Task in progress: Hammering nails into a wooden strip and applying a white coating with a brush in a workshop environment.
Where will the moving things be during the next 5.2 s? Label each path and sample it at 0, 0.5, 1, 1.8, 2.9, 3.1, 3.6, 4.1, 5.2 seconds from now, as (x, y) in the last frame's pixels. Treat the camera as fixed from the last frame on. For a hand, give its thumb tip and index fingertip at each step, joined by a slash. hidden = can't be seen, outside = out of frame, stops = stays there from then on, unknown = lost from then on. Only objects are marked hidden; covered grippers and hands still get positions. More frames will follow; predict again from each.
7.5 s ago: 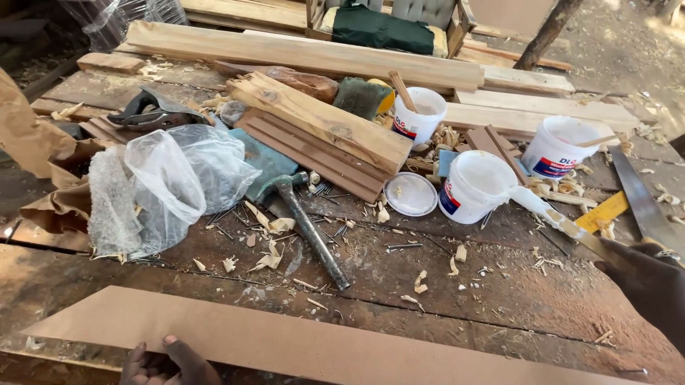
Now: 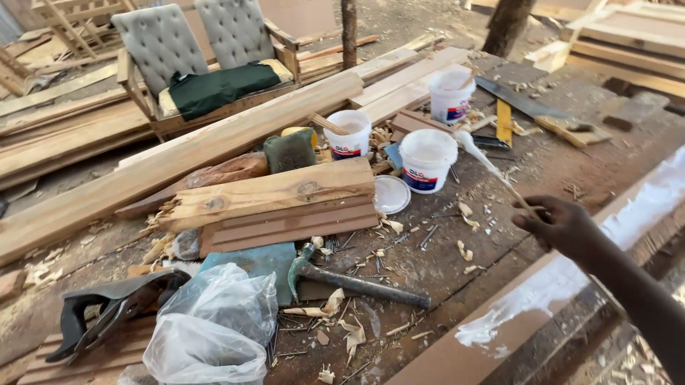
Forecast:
wooden applicator stick with white-coated tip: (507, 186) (575, 270) outside (591, 347) (558, 370) outside outside outside outside
right hand: (516, 221)/(514, 207) (572, 286)/(552, 291) outside outside/(625, 363) outside outside outside outside outside

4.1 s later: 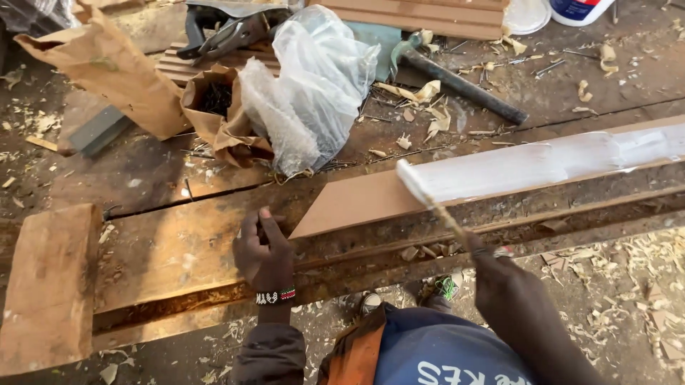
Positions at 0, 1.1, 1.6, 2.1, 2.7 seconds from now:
wooden applicator stick with white-coated tip: (444, 217) (415, 208) (446, 239) (392, 227) (412, 231)
left hand: (261, 211)/(277, 215) (236, 229)/(240, 217) (411, 90)/(417, 79) (232, 233)/(234, 221) (219, 253)/(219, 238)
right hand: (478, 272)/(466, 231) (461, 254)/(439, 229) (443, 271)/(439, 234) (448, 276)/(424, 241) (463, 272)/(441, 246)

